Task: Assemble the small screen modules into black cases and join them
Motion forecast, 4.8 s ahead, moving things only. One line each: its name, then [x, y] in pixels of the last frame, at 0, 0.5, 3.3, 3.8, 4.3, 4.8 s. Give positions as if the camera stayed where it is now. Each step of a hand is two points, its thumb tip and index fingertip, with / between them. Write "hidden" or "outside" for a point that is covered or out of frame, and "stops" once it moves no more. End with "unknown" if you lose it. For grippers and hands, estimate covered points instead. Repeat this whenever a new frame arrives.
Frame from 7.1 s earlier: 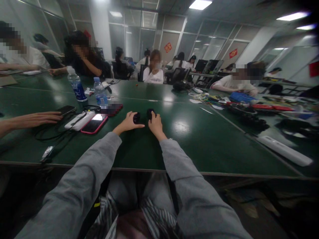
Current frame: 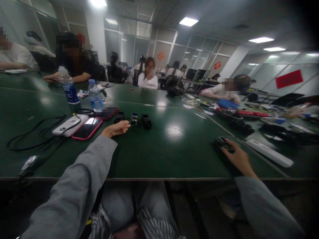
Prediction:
black plastic case: [146, 121] [146, 121] hidden [212, 138] [143, 107] [143, 107]
small screen module with green circuit board: [223, 144] [244, 148] hidden hidden hidden hidden
left hand: [130, 128]/[124, 125] [130, 127]/[123, 125] [134, 125]/[126, 125] [134, 130]/[130, 131] [126, 118]/[126, 119] [129, 118]/[118, 105]
right hand: [219, 147]/[221, 139] [201, 127]/[205, 118] unknown

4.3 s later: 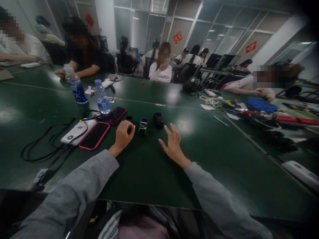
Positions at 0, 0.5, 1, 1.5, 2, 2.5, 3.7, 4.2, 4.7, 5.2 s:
small screen module with green circuit board: [143, 125] [143, 125] [143, 125] [143, 125] [143, 125] [143, 125] [143, 125] [152, 140] [190, 152] [269, 175]
left hand: [134, 128]/[134, 129] [137, 128]/[125, 114] [147, 148]/[148, 130] [147, 154]/[151, 131] [149, 155]/[152, 132] unknown
right hand: [161, 140]/[165, 127] [173, 134]/[185, 123] [171, 136]/[185, 124] [156, 143]/[169, 126] [152, 148]/[163, 129] [157, 143]/[168, 127] [148, 141]/[147, 130] [155, 151]/[154, 146] unknown

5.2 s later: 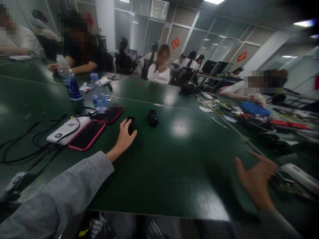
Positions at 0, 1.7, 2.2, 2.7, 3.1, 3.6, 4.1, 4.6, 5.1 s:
black plastic case: [131, 125] hidden hidden [239, 160] [141, 138] [142, 135] stops
left hand: [136, 131]/[132, 120] [146, 144]/[150, 147] [146, 145]/[150, 149] [147, 145]/[150, 148] [137, 127]/[140, 124] [135, 125]/[138, 127] stops

